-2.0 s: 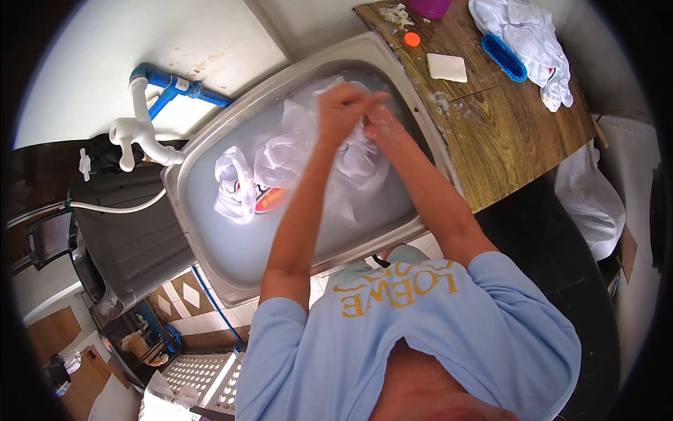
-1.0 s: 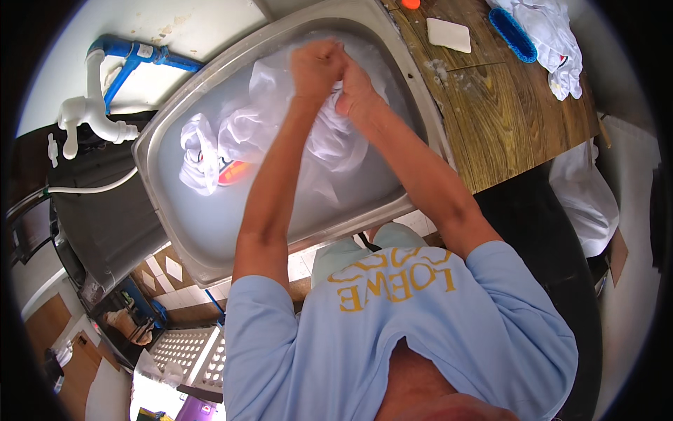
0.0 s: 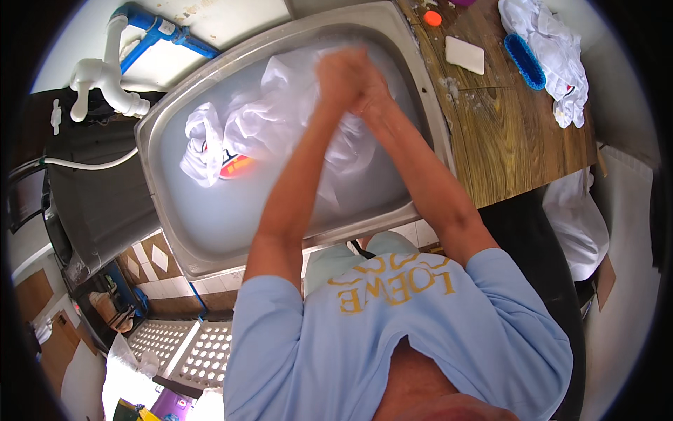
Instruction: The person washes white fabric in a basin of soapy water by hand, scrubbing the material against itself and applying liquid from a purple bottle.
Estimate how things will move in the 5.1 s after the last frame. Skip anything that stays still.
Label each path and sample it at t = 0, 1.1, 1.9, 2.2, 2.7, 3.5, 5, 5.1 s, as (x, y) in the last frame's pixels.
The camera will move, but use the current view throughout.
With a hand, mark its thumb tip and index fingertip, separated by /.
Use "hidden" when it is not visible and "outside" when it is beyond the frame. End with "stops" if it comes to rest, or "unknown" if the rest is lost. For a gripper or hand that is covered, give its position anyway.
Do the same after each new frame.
white garment: (310, 121) (329, 114) (326, 117) (298, 119) (316, 113) (311, 116) (327, 123) (331, 121)
left hand: (364, 55)/(363, 61) (284, 33)/(280, 76) (298, 62)/(335, 77) (355, 67)/(344, 80) (383, 73)/(372, 80) (354, 56)/(373, 79) (327, 88)/(333, 81) (333, 87)/(340, 82)
right hand: (364, 50)/(352, 69) (399, 51)/(394, 66) (368, 69)/(353, 70) (342, 63)/(325, 67) (374, 64)/(351, 65) (375, 66)/(362, 65) (363, 96)/(362, 92) (368, 95)/(368, 88)

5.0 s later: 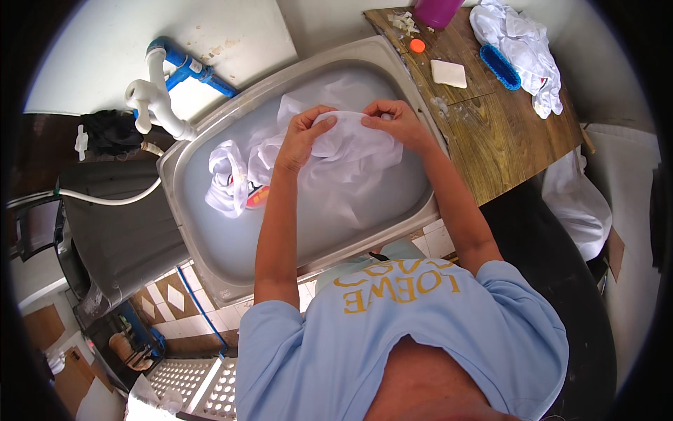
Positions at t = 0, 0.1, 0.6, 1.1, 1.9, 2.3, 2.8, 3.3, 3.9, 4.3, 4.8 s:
white garment: (339, 151) (342, 149) (346, 138) (344, 145) (347, 141) (330, 143) (307, 148) (324, 157) (327, 160) (329, 156) (325, 144)
white soap bar: (448, 74) (448, 74) (445, 70) (410, 59) (440, 69) (438, 87) stops
left hand: (335, 120)/(339, 114) (340, 119)/(345, 114) (334, 110)/(338, 105) (335, 117)/(338, 113) (349, 108)/(356, 106) (321, 100)/(321, 105) (358, 103)/(352, 113) (344, 94)/(346, 95) (362, 97)/(356, 103) (351, 86)/(350, 94) (374, 96)/(372, 101)
right hand: (366, 124)/(364, 120) (370, 122)/(369, 116) (441, 82)/(436, 58) (398, 72)/(394, 54) (421, 66)/(427, 56) (345, 97)/(348, 105) (347, 89)/(340, 96) (355, 91)/(346, 101) (360, 90)/(351, 97) (360, 86)/(350, 94) (367, 87)/(359, 94)

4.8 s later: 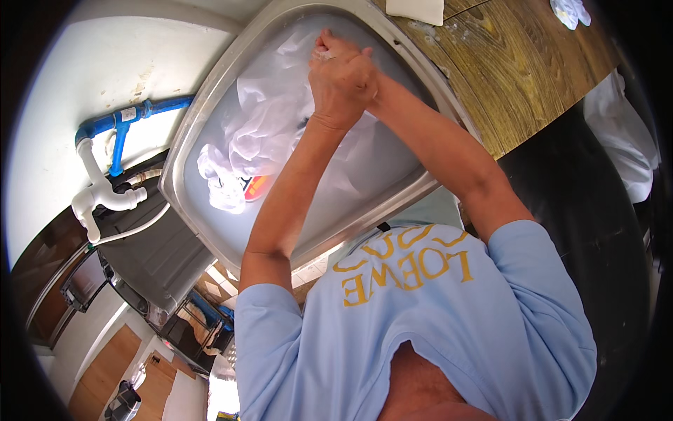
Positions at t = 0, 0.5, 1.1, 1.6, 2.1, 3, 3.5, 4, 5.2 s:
white garment: (294, 118) (305, 124) (302, 119) (303, 132) (293, 122) (295, 114) (308, 113) (292, 113) (309, 119)
left hand: (331, 43)/(332, 49) (300, 40)/(296, 62) (283, 44)/(283, 74) (320, 35)/(318, 44) (318, 39)/(319, 47) (320, 31)/(318, 47) (292, 33)/(298, 61) (317, 38)/(316, 46) (303, 75)/(293, 89)
right hand: (322, 34)/(315, 46) (310, 35)/(304, 50) (310, 32)/(306, 47) (323, 32)/(315, 43) (325, 28)/(316, 40) (330, 26)/(322, 41) (320, 25)/(318, 41) (328, 32)/(322, 43) (307, 36)/(310, 38)

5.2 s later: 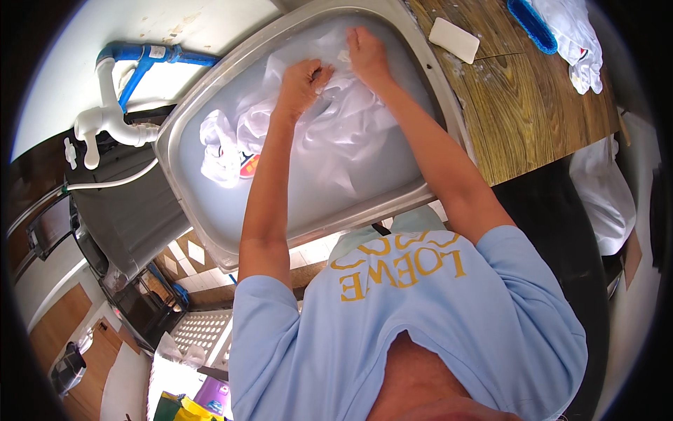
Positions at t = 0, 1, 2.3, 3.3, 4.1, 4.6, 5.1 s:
white garment: (326, 111) (324, 101) (322, 88) (330, 100) (325, 97) (327, 94) (320, 112)
left hand: (335, 68)/(320, 78) (312, 30)/(312, 45) (366, 106)/(364, 100) outside (298, 40)/(294, 63) (306, 48)/(306, 65) (318, 37)/(319, 42)
right hand: (350, 34)/(351, 37) (343, 31)/(335, 41) (354, 21)/(347, 31) (349, 17)/(341, 29) (346, 9)/(341, 25) (345, 10)/(341, 26) (327, 41)/(317, 51)

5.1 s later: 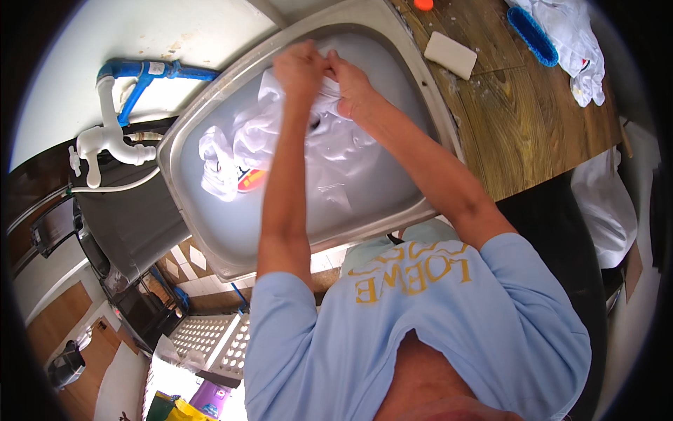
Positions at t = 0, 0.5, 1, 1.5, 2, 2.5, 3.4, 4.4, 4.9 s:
white garment: (321, 126) (314, 117) (304, 119) (329, 118) (316, 112) (321, 111) (321, 121) (318, 119) (329, 125)
left hand: (321, 51)/(321, 56) (361, 53)/(352, 62) (340, 53)/(337, 58) (324, 56)/(323, 63) (373, 58)/(367, 67) (369, 55)/(361, 62) (293, 62)/(295, 87) (369, 62)/(360, 75) (333, 100)/(327, 100)
right hand: (330, 55)/(320, 64) (341, 55)/(327, 64) (346, 52)/(336, 60) (347, 50)/(342, 62) (359, 53)/(347, 58) (351, 52)/(336, 54) (335, 57)/(330, 72) (356, 51)/(348, 66) (350, 37)/(345, 56)

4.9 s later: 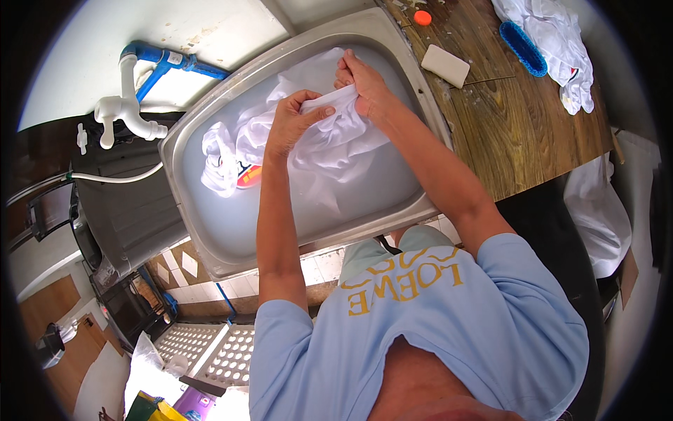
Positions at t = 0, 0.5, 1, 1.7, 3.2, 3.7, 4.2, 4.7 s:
white garment: (326, 132) (338, 125) (337, 120) (324, 126) (276, 129) (268, 125) (321, 123) (322, 128)
purple bottle: outside outside outside outside (387, 136) (388, 131) (515, 81) (535, 103)
left hand: (331, 107)/(325, 108) (335, 102)/(340, 93) (326, 102)/(330, 96) (321, 99)/(325, 92) (308, 121)/(307, 107) (302, 103)/(305, 89) (292, 95)/(302, 91) (265, 117)/(272, 112)
right hand: (348, 50)/(343, 67) (356, 45)/(348, 50) outside outside (406, 163)/(383, 108) (410, 169)/(391, 100) (487, 109)/(520, 76) (500, 117)/(541, 111)

